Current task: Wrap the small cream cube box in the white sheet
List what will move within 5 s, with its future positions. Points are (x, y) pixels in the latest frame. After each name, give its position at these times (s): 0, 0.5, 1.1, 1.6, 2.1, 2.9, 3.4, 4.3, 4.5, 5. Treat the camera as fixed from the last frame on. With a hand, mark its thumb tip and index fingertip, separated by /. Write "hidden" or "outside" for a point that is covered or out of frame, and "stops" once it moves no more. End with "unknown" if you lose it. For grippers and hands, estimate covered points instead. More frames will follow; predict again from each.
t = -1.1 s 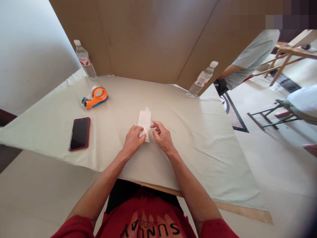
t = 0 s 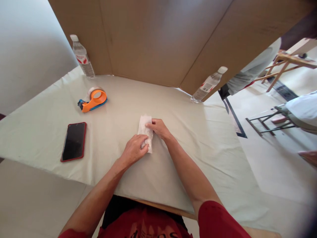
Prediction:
white wrapping sheet: (146, 132) (147, 136) (144, 145) (143, 146) (149, 136) (148, 127) (148, 129) (147, 134) stops
small cream cube box: (144, 143) (143, 143) (143, 148) (142, 150) (148, 144) (147, 134) (148, 137) stops
left hand: (145, 144)/(149, 138) (144, 143)/(142, 136) (142, 144)/(141, 142) (141, 149)/(142, 142) (147, 137)/(142, 141) (146, 131)/(142, 121) (148, 133)/(144, 123) (148, 133)/(145, 125) stops
right hand: (146, 124)/(147, 125) (147, 129)/(147, 132) (146, 149)/(139, 146) (146, 151)/(139, 146) (149, 141)/(148, 130) (148, 132)/(150, 123) (148, 133)/(149, 124) (149, 130)/(148, 126) (149, 129)/(148, 131) (145, 141)/(147, 131)

